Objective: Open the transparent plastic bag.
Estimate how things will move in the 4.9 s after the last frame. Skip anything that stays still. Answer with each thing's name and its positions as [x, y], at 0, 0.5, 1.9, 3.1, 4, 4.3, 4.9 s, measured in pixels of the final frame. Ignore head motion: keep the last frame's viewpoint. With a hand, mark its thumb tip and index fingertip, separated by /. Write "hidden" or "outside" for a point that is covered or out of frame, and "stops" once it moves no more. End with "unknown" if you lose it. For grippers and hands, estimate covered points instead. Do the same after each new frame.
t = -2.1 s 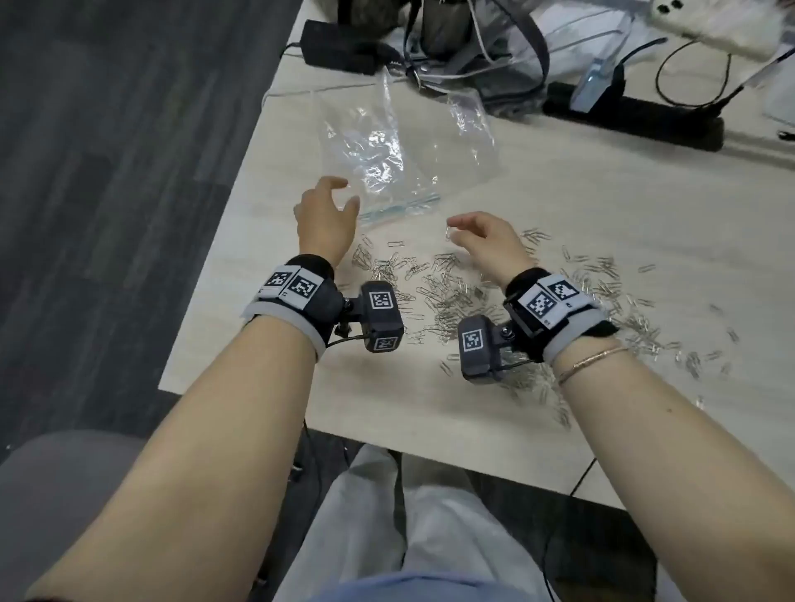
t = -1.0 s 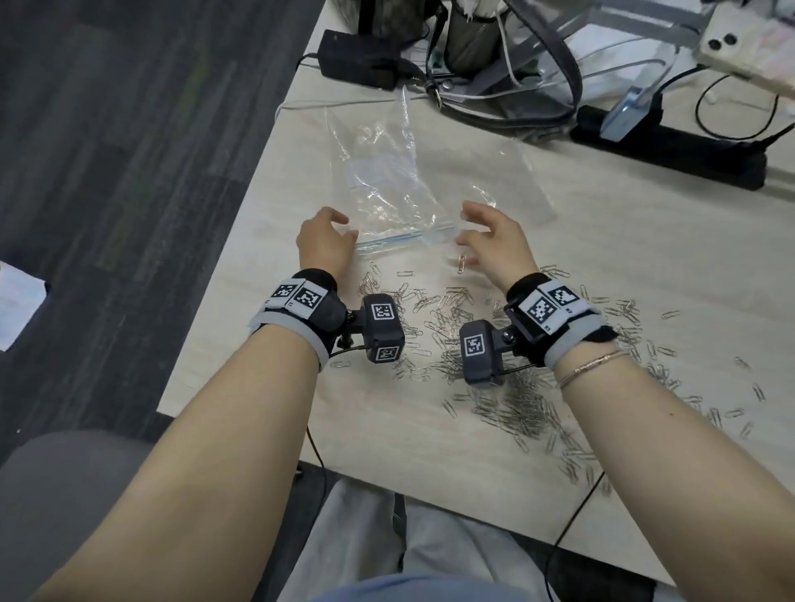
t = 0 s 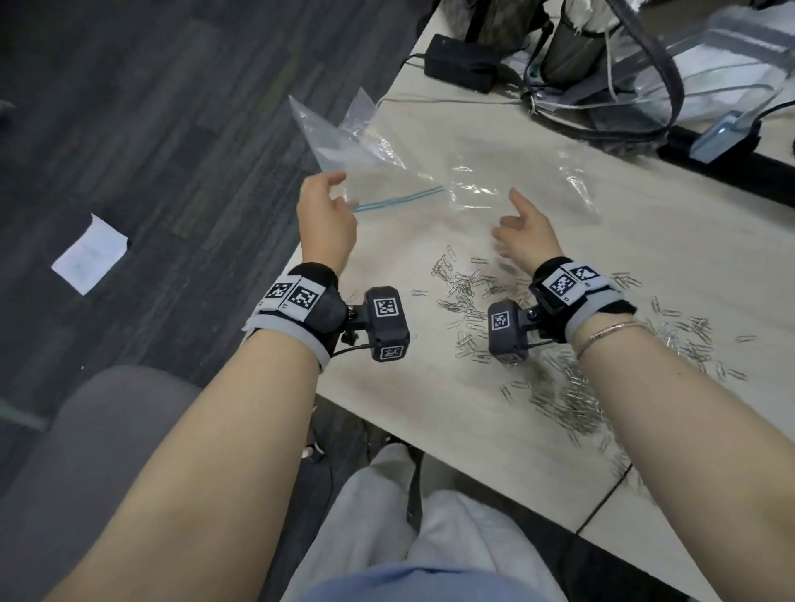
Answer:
clear zip bag with blue seal: [366, 161] [420, 211] [623, 511] [601, 530] [551, 487] [560, 485] [574, 486]
left hand: [332, 205]/[344, 177] [346, 242]/[374, 206] [595, 455]/[583, 455] [664, 504]/[607, 504] [594, 478]/[602, 490] [634, 487]/[612, 490] [620, 475]/[622, 482]
right hand: [496, 228]/[512, 190] [497, 278]/[495, 228] [723, 475]/[756, 448] [639, 531]/[639, 502] [578, 508]/[592, 471] [600, 499]/[609, 480] [624, 481]/[626, 456]

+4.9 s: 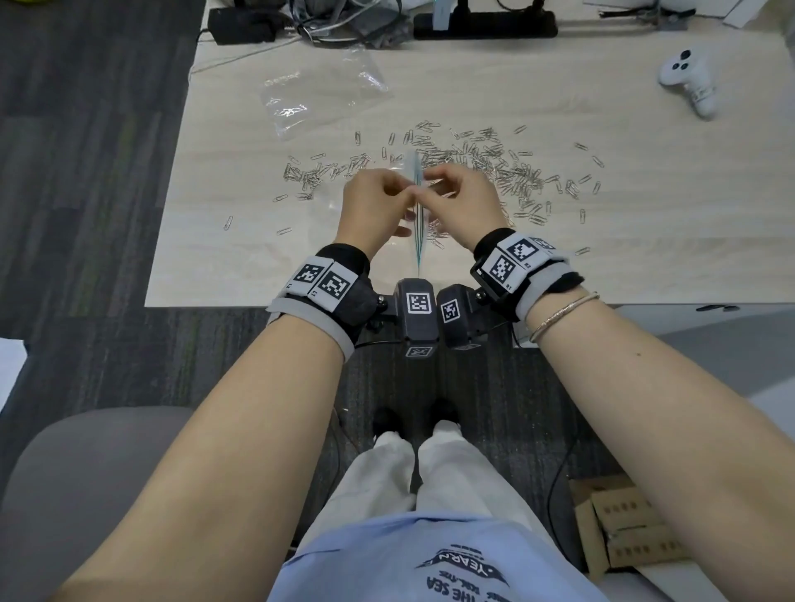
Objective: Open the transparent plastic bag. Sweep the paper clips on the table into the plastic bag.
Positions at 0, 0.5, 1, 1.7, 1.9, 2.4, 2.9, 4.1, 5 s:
clear zip bag with blue seal: [391, 211] [404, 209] [366, 183] [368, 158] [376, 147] [376, 128] [356, 175] [389, 304] [463, 326]
left hand: [413, 187]/[418, 193] [391, 181]/[393, 186] [403, 198]/[403, 199] [396, 189]/[396, 189] [401, 198]/[386, 179] [326, 151]/[328, 127] [286, 175]/[314, 168] [349, 289]/[373, 283] [436, 299]/[453, 296]
right hand: [417, 189]/[416, 179] [438, 182]/[431, 189] [420, 209]/[422, 207] [428, 196]/[431, 191] [438, 201]/[433, 189] [432, 157]/[426, 160] [418, 185]/[382, 156] [420, 291]/[397, 278] [484, 274]/[471, 271]

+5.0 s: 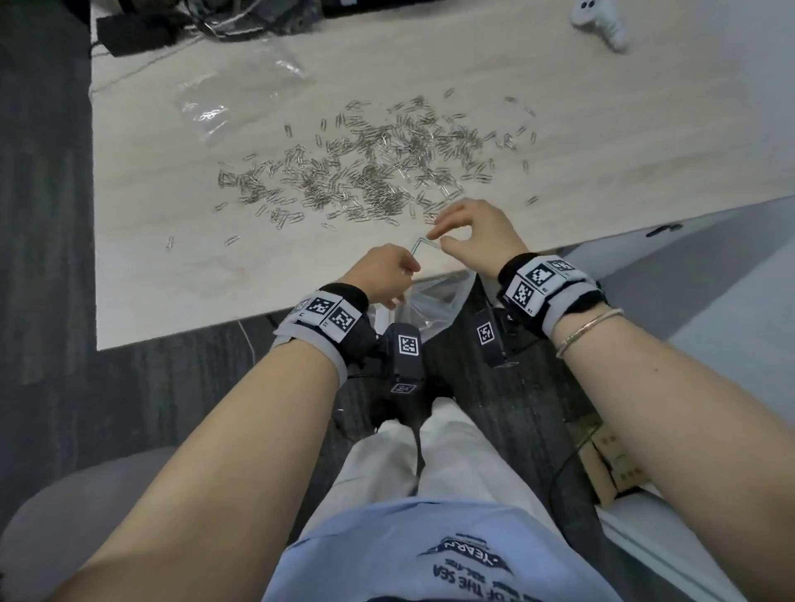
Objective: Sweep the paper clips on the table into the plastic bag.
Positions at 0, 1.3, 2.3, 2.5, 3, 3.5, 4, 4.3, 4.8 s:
clear zip bag with blue seal: [432, 295] [529, 341] [451, 328] [439, 326] [466, 347] [467, 322] [473, 314] [472, 310] [481, 302]
left hand: [400, 275]/[417, 268] [513, 301]/[527, 306] [433, 289]/[442, 275] [431, 291]/[436, 282] [433, 322]/[445, 332] [447, 323]/[450, 323] [467, 312]/[459, 314] [465, 311]/[462, 311] [473, 304]/[468, 305]
right hand: [441, 239]/[428, 239] [533, 335]/[522, 328] [476, 289]/[462, 269] [471, 294]/[455, 274] [480, 293]/[466, 284] [479, 286]/[475, 270] [523, 209]/[529, 182] [479, 228]/[485, 198] [510, 155]/[520, 129]

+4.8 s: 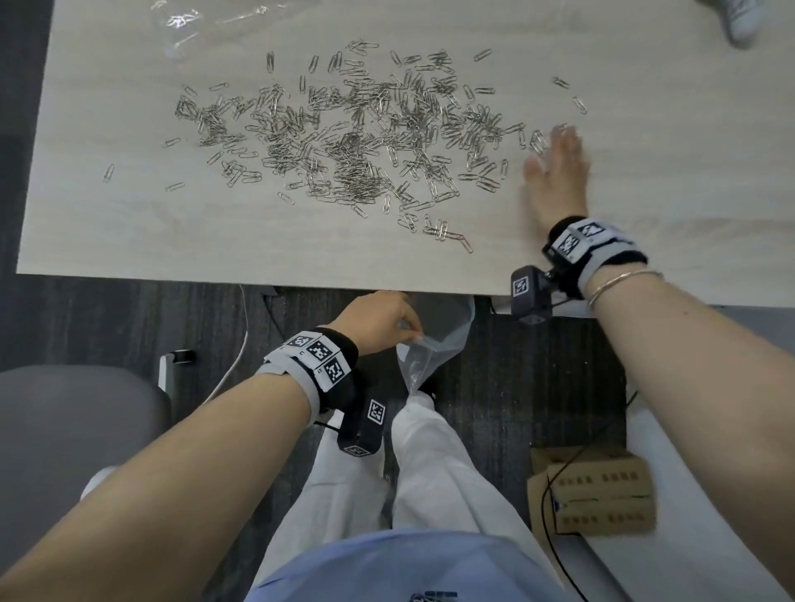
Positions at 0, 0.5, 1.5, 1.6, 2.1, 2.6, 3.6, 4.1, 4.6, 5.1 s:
clear zip bag with blue seal: [435, 335] [440, 331] [435, 333] [434, 333] [413, 332] [407, 334] [391, 342] stops
pile of silver paper clips: [354, 134] [353, 136] [355, 137] [354, 137] [348, 136] [350, 143] [340, 146] stops
left hand: [423, 336]/[420, 333] [425, 332]/[420, 332] [415, 326]/[422, 328] [414, 327]/[421, 329] [391, 326]/[399, 326] [387, 326]/[394, 326] [374, 325]/[383, 326] stops
right hand: [529, 161]/[555, 129] [523, 117]/[549, 86] [493, 196]/[523, 166] [458, 213]/[487, 177] [437, 239]/[461, 203] [451, 228]/[464, 185] [425, 305]/[427, 253] [415, 298]/[401, 254] [412, 296]/[384, 253] [416, 282]/[393, 253]

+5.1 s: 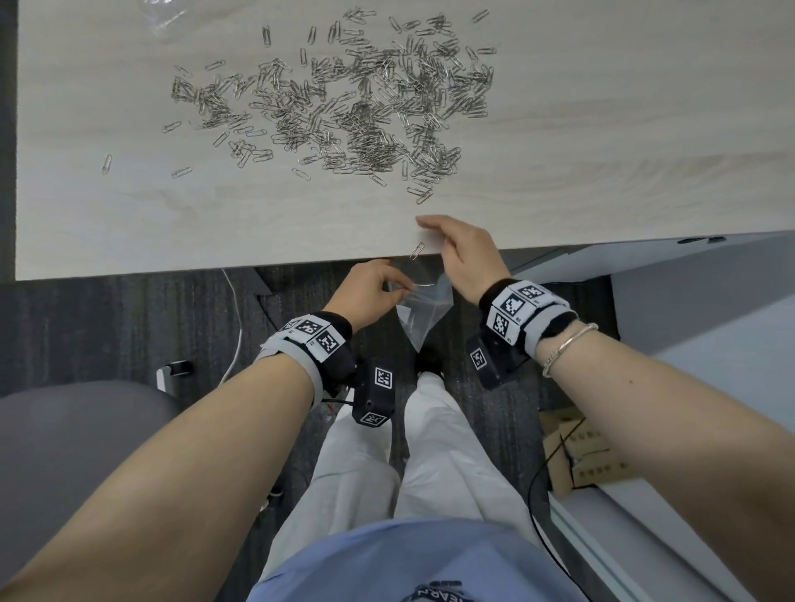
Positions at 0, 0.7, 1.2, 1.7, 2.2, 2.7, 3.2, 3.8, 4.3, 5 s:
clear zip bag with blue seal: [424, 305] [419, 305] [417, 305] [415, 305] [413, 307] [405, 306] [404, 310] [409, 303] [407, 296] [405, 296]
pile of silver paper clips: [360, 106] [358, 103] [360, 106] [358, 104] [356, 101] [354, 102] [350, 98] [351, 100] [349, 100] [337, 100]
left hand: [407, 293]/[415, 291] [405, 293]/[410, 291] [401, 295]/[407, 294] [400, 294]/[407, 293] [397, 294]/[405, 293] [387, 294]/[395, 293] [389, 297]/[396, 295] [392, 295]/[399, 292] [387, 297]/[395, 295] [385, 295]/[393, 295]
right hand: [448, 241]/[421, 216] [418, 228]/[405, 199] [450, 182]/[447, 145] [429, 244]/[418, 209] [429, 269]/[407, 232] [402, 233]/[375, 209] [420, 266]/[390, 244] [439, 206]/[424, 171] [461, 94]/[472, 56] [381, 177]/[379, 143]

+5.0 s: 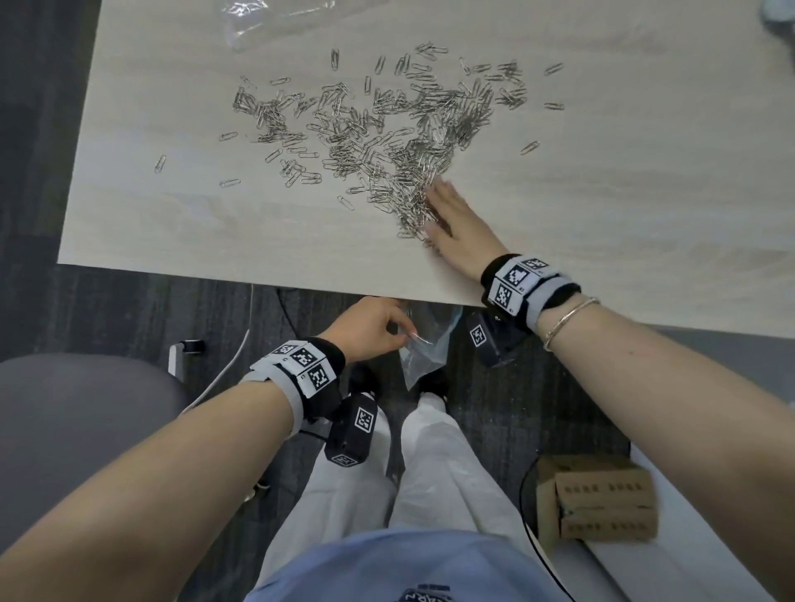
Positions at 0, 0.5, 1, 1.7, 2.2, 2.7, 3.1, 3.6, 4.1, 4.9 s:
clear zip bag with blue seal: [429, 343] [431, 340] [428, 338] [418, 334] [412, 337] [415, 338] [400, 336] [386, 327] [389, 330] [359, 331]
pile of silver paper clips: [395, 139] [399, 153] [400, 150] [385, 156] [365, 161] [370, 167] [373, 171] [380, 180] [370, 176] [344, 173]
left hand: [409, 338]/[416, 338] [408, 335]/[416, 337] [405, 336]/[413, 337] [394, 335]/[403, 337] [390, 335]/[398, 338] [393, 335]/[403, 337] [376, 333]/[386, 335] [360, 333]/[373, 339] [364, 331]/[375, 334] [339, 330]/[349, 334]
right hand: [426, 222]/[429, 186] [477, 181]/[494, 146] [510, 112]/[534, 76] [432, 101]/[447, 73] [392, 186]/[394, 152] [422, 192]/[431, 159] [420, 143]/[436, 105] [433, 48]/[453, 29] [356, 129]/[360, 106] [325, 168]/[328, 142]

